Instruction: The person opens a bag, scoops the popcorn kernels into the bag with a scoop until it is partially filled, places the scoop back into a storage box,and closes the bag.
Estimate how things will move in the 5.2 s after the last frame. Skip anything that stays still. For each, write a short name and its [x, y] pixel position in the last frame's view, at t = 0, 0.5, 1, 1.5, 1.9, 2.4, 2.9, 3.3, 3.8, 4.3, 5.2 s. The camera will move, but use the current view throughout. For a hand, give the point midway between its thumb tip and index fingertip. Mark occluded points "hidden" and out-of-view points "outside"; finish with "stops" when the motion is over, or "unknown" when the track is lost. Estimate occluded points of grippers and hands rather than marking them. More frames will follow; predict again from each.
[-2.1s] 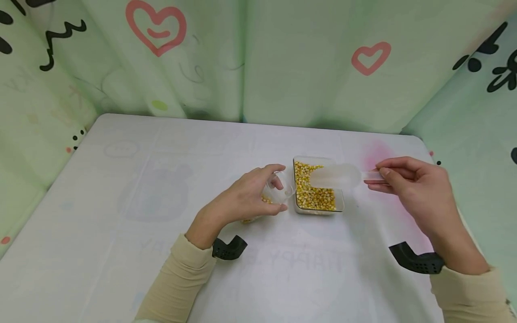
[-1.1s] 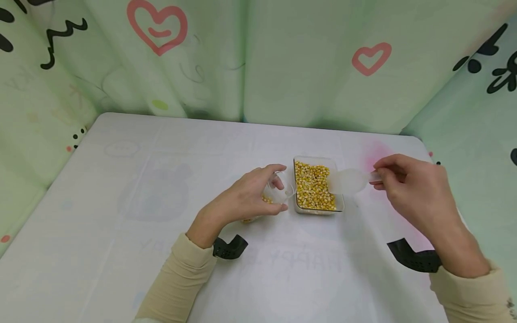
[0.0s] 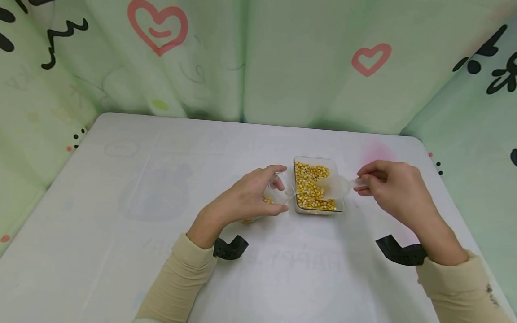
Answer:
translucent plastic scoop: [338, 187] [335, 187] [334, 189] [337, 193] [334, 195] [331, 197] [331, 197] [331, 197] [332, 195] [335, 192] [338, 189]
scoopful of yellow popcorn kernels: hidden hidden hidden hidden [309, 198] [309, 197] [309, 198] [309, 197] [310, 195] [312, 192] [315, 189]
right hand: [366, 178] [362, 179] [361, 181] [365, 182] [362, 187] [361, 190] [361, 189] [361, 189] [362, 188] [366, 187] [371, 187]

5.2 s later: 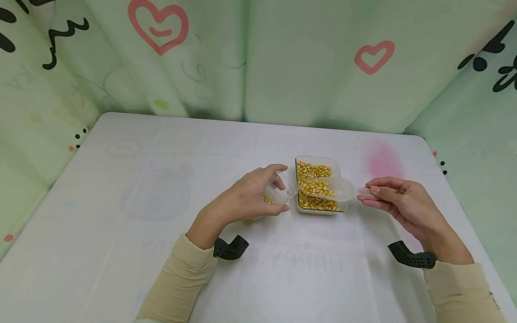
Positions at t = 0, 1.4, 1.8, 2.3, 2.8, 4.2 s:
translucent plastic scoop: [340, 189] [346, 178] [334, 177] [325, 177] [320, 175] [341, 166]
scoopful of yellow popcorn kernels: [317, 188] [322, 180] [314, 182] [307, 182] [296, 183] hidden
right hand: [374, 187] [383, 174] [377, 171] [367, 167] [365, 165] [381, 163]

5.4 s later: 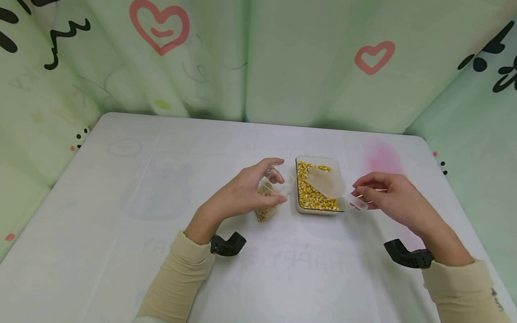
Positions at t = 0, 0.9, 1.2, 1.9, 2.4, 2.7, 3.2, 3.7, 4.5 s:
clear plastic zip bag: [268, 194] [268, 193] [268, 192] [269, 189] [272, 188] [273, 188] [273, 189] [273, 192] [279, 192]
left hand: [291, 180] [290, 178] [290, 177] [290, 173] [289, 172] [288, 172] [286, 173] [277, 171] [274, 178]
right hand: [361, 188] [354, 184] [345, 181] [311, 179] [295, 187] [290, 191] [296, 190] [306, 180] [313, 177]

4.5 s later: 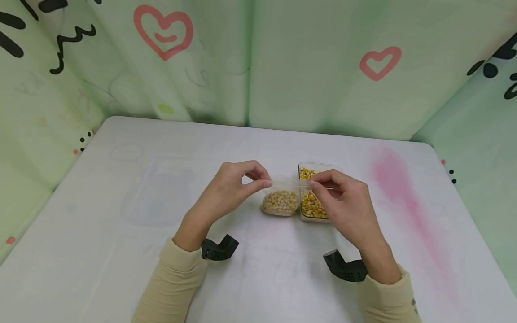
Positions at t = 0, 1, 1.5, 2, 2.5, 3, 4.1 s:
left hand: [276, 184] [274, 182] [275, 182] [285, 187] [285, 187] [290, 191] unknown
right hand: [316, 184] [315, 188] [317, 188] [312, 189] [309, 192] [303, 194] unknown

